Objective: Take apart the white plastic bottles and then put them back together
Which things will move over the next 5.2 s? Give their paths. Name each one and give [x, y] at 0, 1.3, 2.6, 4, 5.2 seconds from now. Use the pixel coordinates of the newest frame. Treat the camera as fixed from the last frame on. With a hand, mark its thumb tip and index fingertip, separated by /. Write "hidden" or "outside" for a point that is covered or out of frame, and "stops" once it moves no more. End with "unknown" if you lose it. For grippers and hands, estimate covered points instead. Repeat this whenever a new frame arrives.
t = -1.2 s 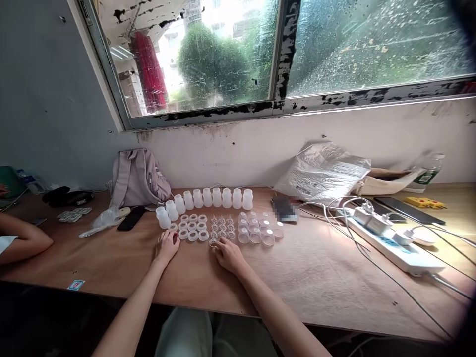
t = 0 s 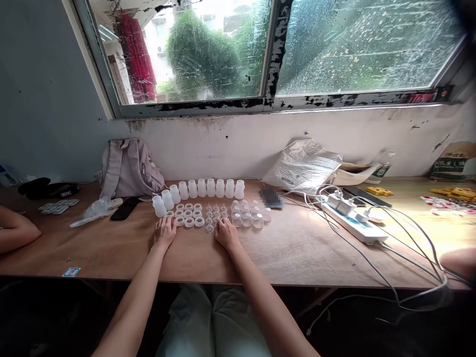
white screw ring: hidden [211, 215] [219, 217] [218, 223] [217, 222]
left hand: [176, 221]/[176, 217] [215, 219]/[215, 209] [218, 222]/[219, 210] [216, 223]/[220, 219] [216, 222]/[217, 219]
right hand: [219, 227]/[217, 226] [220, 219]/[220, 217] [220, 215]/[220, 212] [220, 222]/[221, 221] [220, 220]/[220, 224]

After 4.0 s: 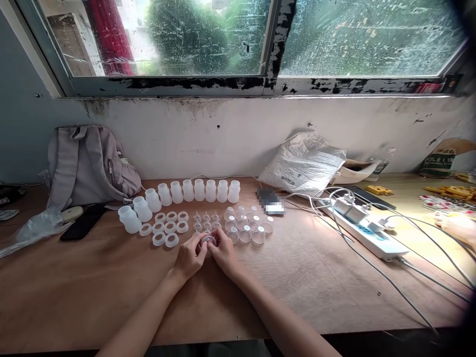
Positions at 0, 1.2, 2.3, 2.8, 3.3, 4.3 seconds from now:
white plastic bottle: [129, 220] [129, 220] [129, 220] [129, 220] [121, 217] [193, 237]
white screw ring: [207, 242] [206, 242] [203, 239] [209, 243] [206, 243] [212, 231]
clear silicone nipple: [209, 241] [207, 241] [203, 246] [212, 241] [210, 242] [219, 231]
left hand: [205, 244]/[210, 236] [204, 242]/[207, 236] [195, 242]/[207, 233] [139, 223]/[114, 224] [132, 220]/[119, 218] [194, 243]/[193, 229]
right hand: [211, 242]/[211, 241] [210, 240]/[210, 244] [207, 233]/[211, 240] [213, 231]/[222, 243] [212, 233]/[216, 241] [225, 226]/[223, 227]

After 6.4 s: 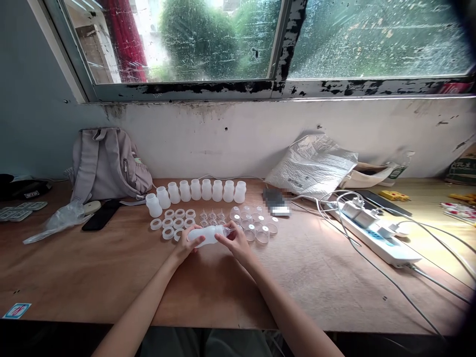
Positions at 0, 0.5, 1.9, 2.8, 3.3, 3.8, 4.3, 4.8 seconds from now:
white plastic bottle: [202, 236] [202, 237] [197, 231] [198, 233] [200, 235] [200, 237] [201, 240] [200, 249]
white screw ring: [219, 233] [220, 233] [213, 224] [215, 226] [218, 230] [220, 232] [221, 235] [222, 246]
clear silicone nipple: [226, 232] [227, 232] [220, 222] [223, 224] [225, 228] [226, 231] [227, 234] [228, 246]
clear plastic cap: hidden hidden [240, 219] [232, 222] [228, 228] [227, 231] [228, 234] [229, 246]
left hand: [203, 235]/[204, 232] [207, 241]/[203, 234] [201, 235]/[196, 227] [203, 236]/[198, 228] [206, 240]/[200, 230] [206, 242]/[202, 231] [206, 246]/[203, 234] [206, 252]/[203, 242]
right hand: [216, 236]/[223, 232] [219, 234]/[224, 233] [246, 219]/[243, 216] [235, 225]/[239, 219] [233, 224]/[232, 222] [230, 224]/[234, 233] [231, 225]/[236, 238] [233, 233]/[234, 245]

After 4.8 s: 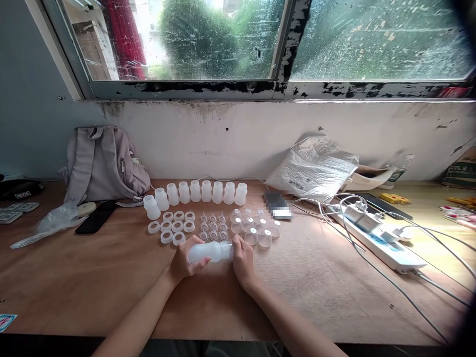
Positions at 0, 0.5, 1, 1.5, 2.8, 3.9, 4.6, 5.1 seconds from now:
white plastic bottle: [200, 254] [201, 252] [202, 242] [175, 223] [173, 220] [138, 220] stops
white screw ring: [224, 251] [224, 248] [221, 241] [180, 204] [161, 208] [132, 209] stops
clear silicone nipple: [230, 251] [229, 248] [227, 241] [182, 196] [157, 201] [129, 204] stops
clear plastic cap: [231, 251] [230, 248] [227, 241] [182, 195] [157, 200] [129, 204] stops
white screw ring: [178, 239] [178, 239] [178, 239] [178, 239] [178, 239] [178, 239] [180, 239] [220, 226]
left hand: [207, 258]/[203, 247] [206, 254]/[204, 246] [195, 234]/[199, 237] [169, 220]/[179, 219] [177, 223]/[176, 217] [145, 224]/[131, 219] [185, 240]/[184, 241] [222, 230]/[223, 227]
right hand: [235, 237]/[235, 250] [236, 236]/[235, 249] [233, 229]/[229, 245] [223, 232]/[216, 244] [225, 230]/[219, 239] [221, 233]/[221, 243] [225, 236]/[224, 230] [225, 232]/[227, 233]

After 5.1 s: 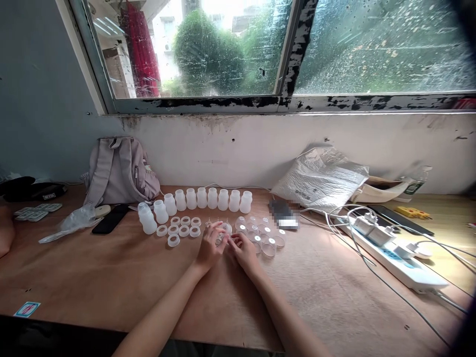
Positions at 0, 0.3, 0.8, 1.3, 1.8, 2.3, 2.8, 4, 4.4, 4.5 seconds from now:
left hand: [226, 236]/[227, 233] [225, 239]/[227, 235] [226, 237]/[225, 234] [215, 229]/[217, 230] [215, 228]/[216, 230] [221, 233]/[222, 234] [227, 237]/[228, 235] [226, 240]/[226, 236] stops

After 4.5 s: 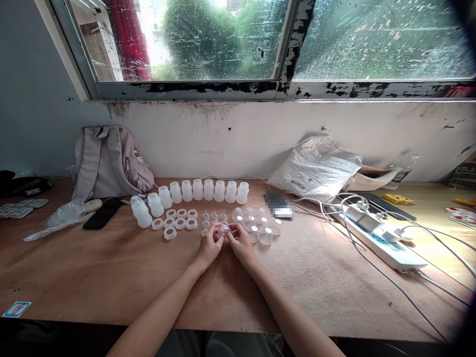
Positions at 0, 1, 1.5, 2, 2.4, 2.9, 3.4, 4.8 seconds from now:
white plastic bottle: [155, 204] [155, 204] [155, 204] [155, 204] [155, 204] [155, 204] [155, 204] [170, 209]
left hand: [226, 234]/[225, 228] [225, 243]/[229, 230] [223, 244]/[229, 230] [222, 235]/[226, 230] [221, 233]/[224, 232] [219, 227]/[221, 229] [220, 228]/[221, 235] [174, 213]/[172, 209]
right hand: [228, 231]/[227, 230] [230, 233]/[232, 233] [230, 233]/[233, 233] [227, 234]/[227, 232] [225, 232]/[226, 234] [229, 226]/[226, 229] [226, 228]/[230, 240] [227, 226]/[228, 232]

